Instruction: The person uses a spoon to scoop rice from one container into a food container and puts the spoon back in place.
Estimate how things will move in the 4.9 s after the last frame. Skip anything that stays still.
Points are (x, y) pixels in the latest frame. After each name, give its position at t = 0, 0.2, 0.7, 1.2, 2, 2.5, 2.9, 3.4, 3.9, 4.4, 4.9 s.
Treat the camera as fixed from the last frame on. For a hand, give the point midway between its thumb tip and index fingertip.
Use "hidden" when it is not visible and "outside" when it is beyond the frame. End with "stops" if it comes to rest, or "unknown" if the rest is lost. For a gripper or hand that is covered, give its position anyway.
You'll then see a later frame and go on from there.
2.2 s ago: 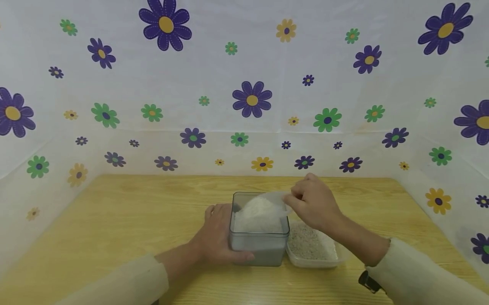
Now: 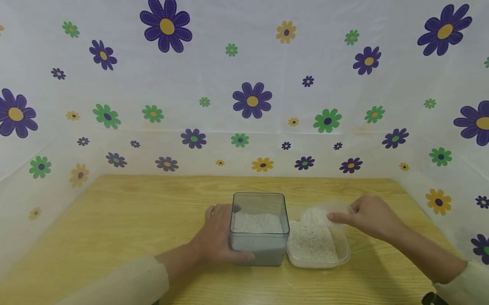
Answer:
translucent plastic scoop: (322, 216) (324, 219) (322, 223) (326, 223) (330, 219) (326, 215) (313, 199) (280, 202) (260, 214) (255, 219) (255, 220)
right hand: (330, 215) (330, 217) (329, 221) (333, 219) (333, 213) (331, 210) (322, 195) (287, 196) (262, 202) (258, 212) (258, 214)

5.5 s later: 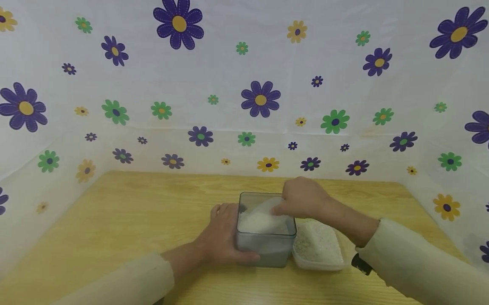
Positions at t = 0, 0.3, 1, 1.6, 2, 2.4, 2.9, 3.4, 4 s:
translucent plastic scoop: (264, 214) (272, 208) (313, 193) (349, 213) (353, 226) (353, 225) (351, 223) (349, 224) (345, 225)
right hand: (273, 207) (283, 201) (320, 193) (354, 211) (357, 220) (355, 219) (351, 218) (350, 219) (346, 218)

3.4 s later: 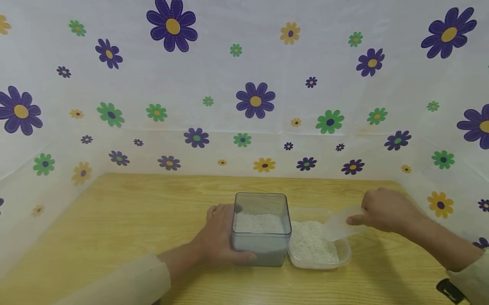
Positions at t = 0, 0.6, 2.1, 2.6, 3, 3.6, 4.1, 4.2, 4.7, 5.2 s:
translucent plastic scoop: (344, 223) (340, 224) (335, 227) (332, 229) (324, 218) (286, 196) (262, 216) (259, 220) stops
right hand: (345, 218) (340, 217) (335, 215) (333, 216) (329, 206) (307, 190) (273, 205) (267, 208) stops

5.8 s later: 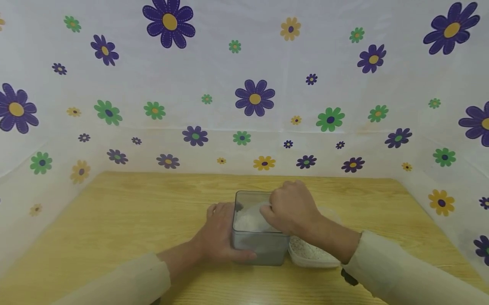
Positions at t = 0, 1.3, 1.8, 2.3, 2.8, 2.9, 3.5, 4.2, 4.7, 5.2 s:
translucent plastic scoop: (256, 217) (264, 202) (296, 189) (324, 193) (350, 208) (352, 209) (356, 214) (360, 228) (353, 231) (325, 203)
right hand: (268, 206) (285, 196) (317, 189) (343, 193) (365, 205) (367, 207) (371, 211) (371, 218) (363, 216) (343, 195)

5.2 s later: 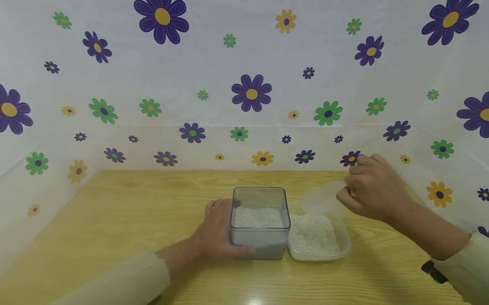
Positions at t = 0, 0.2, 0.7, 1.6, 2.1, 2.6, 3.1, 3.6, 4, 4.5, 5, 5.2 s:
translucent plastic scoop: (322, 198) (307, 190) (266, 200) (250, 217) (249, 217) (249, 218) (248, 217) (249, 215) (249, 216) (253, 215) (256, 212) (261, 208)
right hand: (341, 190) (329, 183) (283, 187) (255, 207) (255, 207) (256, 207) (254, 206) (251, 212) (254, 208) (257, 207) (263, 202) (268, 201)

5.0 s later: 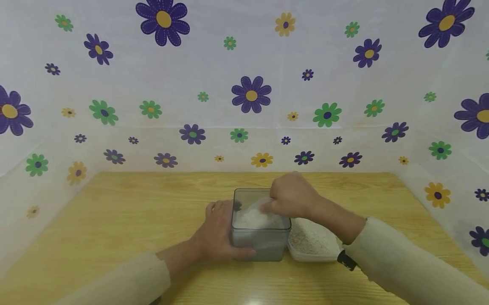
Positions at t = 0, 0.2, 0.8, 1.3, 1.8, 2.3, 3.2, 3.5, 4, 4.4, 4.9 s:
translucent plastic scoop: (256, 213) (261, 209) (270, 198) (296, 180) (326, 187) (330, 203) (319, 214) (318, 219) (315, 227) stops
right hand: (263, 203) (268, 202) (281, 193) (304, 181) (333, 188) (334, 199) (324, 206) (323, 210) (320, 215) stops

